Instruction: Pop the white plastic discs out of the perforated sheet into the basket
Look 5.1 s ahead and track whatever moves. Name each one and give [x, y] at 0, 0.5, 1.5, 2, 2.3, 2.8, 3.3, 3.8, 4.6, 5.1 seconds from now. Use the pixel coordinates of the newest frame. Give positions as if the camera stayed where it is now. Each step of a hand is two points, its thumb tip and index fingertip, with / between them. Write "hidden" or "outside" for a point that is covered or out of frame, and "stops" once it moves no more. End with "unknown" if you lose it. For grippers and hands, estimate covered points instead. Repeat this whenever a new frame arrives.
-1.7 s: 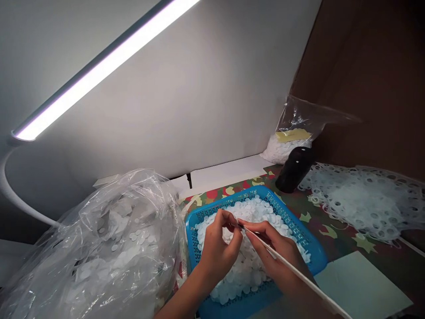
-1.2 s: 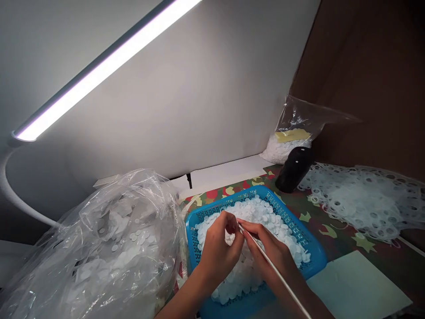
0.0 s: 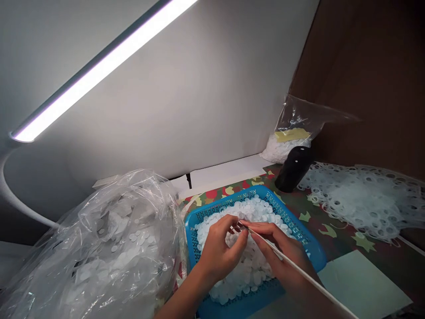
long white stick tool with dark tip: [299, 270] [325, 260] [310, 272] [287, 276] [281, 274] [294, 266] [301, 263] [305, 253] [322, 268] [295, 274]
left hand: [245, 231]/[248, 232] [234, 229]/[227, 240] [233, 228]/[230, 241] [241, 226]/[236, 241] [241, 227]/[236, 241] [242, 231]/[238, 243] [241, 229]/[237, 242] [240, 233]/[238, 245] [245, 225]/[249, 241] [245, 225]/[251, 237]
right hand: [255, 237]/[245, 228] [280, 218]/[274, 211] [257, 238]/[250, 238] [252, 243]/[239, 228] [250, 242]/[238, 229] [261, 228]/[253, 218] [267, 221]/[260, 214] [274, 214]/[268, 206] [266, 235]/[260, 236] [260, 239]/[250, 228]

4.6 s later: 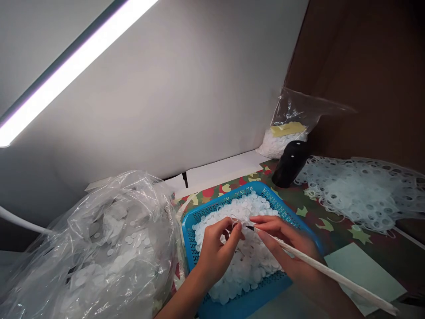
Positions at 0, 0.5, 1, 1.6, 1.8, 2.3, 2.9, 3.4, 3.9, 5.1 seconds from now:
long white stick tool with dark tip: [319, 267] [292, 273] [273, 272] [273, 273] [277, 274] [275, 275] [273, 272] [334, 262] [325, 274] [299, 279]
small perforated white plastic sheet piece: [235, 222] [238, 223] [236, 224] [236, 227] [236, 228] [236, 226] [236, 228] [231, 225] [236, 229] [239, 231]
left hand: [241, 224]/[245, 240] [241, 224]/[247, 236] [237, 226]/[234, 239] [233, 230]/[231, 241] [234, 228]/[232, 241] [236, 228]/[236, 240] [233, 231]/[233, 243] [235, 230]/[233, 239] [236, 234]/[236, 237] [241, 235]/[240, 242]
right hand: [262, 234]/[256, 235] [256, 238]/[246, 228] [248, 240]/[238, 229] [248, 237]/[239, 229] [249, 237]/[240, 230] [249, 241]/[239, 230] [251, 234]/[242, 225] [278, 217]/[273, 213] [263, 235]/[253, 230] [253, 241]/[240, 237]

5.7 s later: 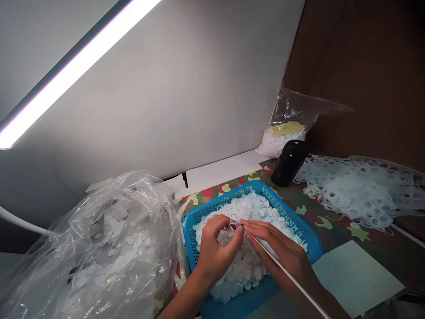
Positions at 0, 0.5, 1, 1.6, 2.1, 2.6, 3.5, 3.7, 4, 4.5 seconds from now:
long white stick tool with dark tip: [287, 273] [306, 265] [327, 251] [296, 256] [280, 242] [291, 238] [283, 278] [280, 279] [277, 277] [324, 260]
small perforated white plastic sheet piece: [234, 222] [236, 224] [219, 221] [198, 217] [213, 208] [214, 209] [218, 214] [219, 216] [222, 217] [222, 222]
left hand: [241, 226]/[236, 237] [236, 230]/[237, 242] [220, 226]/[222, 232] [191, 205]/[197, 206] [218, 214]/[219, 201] [227, 217]/[217, 207] [231, 224]/[221, 215] [231, 225]/[224, 216] [230, 226]/[226, 222] [234, 228]/[226, 223]
right hand: [252, 240]/[241, 229] [265, 222]/[256, 212] [271, 214]/[266, 212] [244, 229]/[237, 226] [238, 222]/[231, 222] [250, 219]/[244, 223] [246, 243]/[230, 233] [244, 242]/[229, 230] [245, 241]/[229, 232] [277, 220]/[272, 207]

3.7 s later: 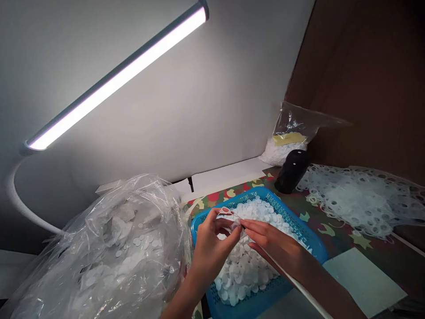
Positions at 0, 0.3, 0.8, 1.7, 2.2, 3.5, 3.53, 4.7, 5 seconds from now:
long white stick tool with dark tip: [289, 277] [286, 276] [330, 258] [332, 271] [300, 275] [283, 276] [283, 276] [280, 274] [285, 268]
small perforated white plastic sheet piece: [229, 218] [232, 219] [232, 223] [221, 209] [229, 212] [238, 219] stops
left hand: [241, 227]/[234, 218] [239, 228]/[236, 223] [243, 230]/[236, 225] [233, 218]/[218, 200] [238, 222]/[227, 202] [245, 226]/[235, 206] [245, 226]/[236, 207] [241, 224]/[233, 212] [241, 223]/[235, 216]
right hand: [253, 244]/[240, 231] [253, 243]/[239, 233] [285, 222]/[280, 210] [275, 232]/[268, 223] [251, 238]/[242, 230] [253, 234]/[246, 230] [253, 234]/[246, 230] [250, 236]/[242, 225] [253, 232]/[245, 222]

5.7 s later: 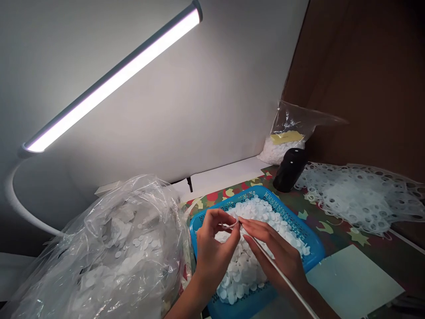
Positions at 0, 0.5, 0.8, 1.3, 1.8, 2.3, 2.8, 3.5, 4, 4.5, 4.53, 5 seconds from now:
long white stick tool with dark tip: [279, 270] [303, 267] [326, 263] [312, 267] [301, 271] [298, 272] [286, 271] stops
left hand: [238, 223]/[232, 221] [237, 224]/[231, 221] [234, 219]/[231, 220] [237, 222]/[239, 214] [240, 225]/[242, 213] [240, 226]/[243, 212] [239, 229]/[246, 215] [241, 227]/[245, 214] [239, 226]/[244, 215] [240, 226]/[241, 215] stops
right hand: [249, 237]/[240, 228] [266, 224]/[260, 215] [279, 218]/[275, 209] [261, 230]/[253, 223] [253, 232]/[245, 229] [253, 233]/[245, 229] [250, 232]/[242, 228] [251, 232]/[243, 225] [253, 233]/[241, 225] stops

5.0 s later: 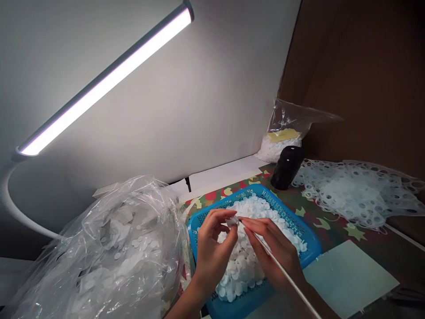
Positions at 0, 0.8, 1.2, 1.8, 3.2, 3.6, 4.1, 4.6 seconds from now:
long white stick tool with dark tip: [282, 269] [317, 250] [312, 249] [304, 242] [305, 271] [311, 273] [290, 274] [284, 270]
small perforated white plastic sheet piece: [233, 220] [238, 222] [240, 219] [249, 243] [240, 228] stops
left hand: [235, 224]/[237, 214] [239, 223]/[239, 222] [238, 223]/[236, 214] [243, 238]/[235, 216] [237, 226]/[242, 225] [240, 230]/[243, 216] [238, 230]/[245, 216] [238, 232]/[249, 218]
right hand: [250, 232]/[239, 223] [267, 216]/[262, 213] [263, 222]/[257, 221] [263, 234]/[259, 241] [255, 238]/[247, 229] [254, 237]/[245, 229] [250, 239]/[237, 231] [248, 233]/[237, 231]

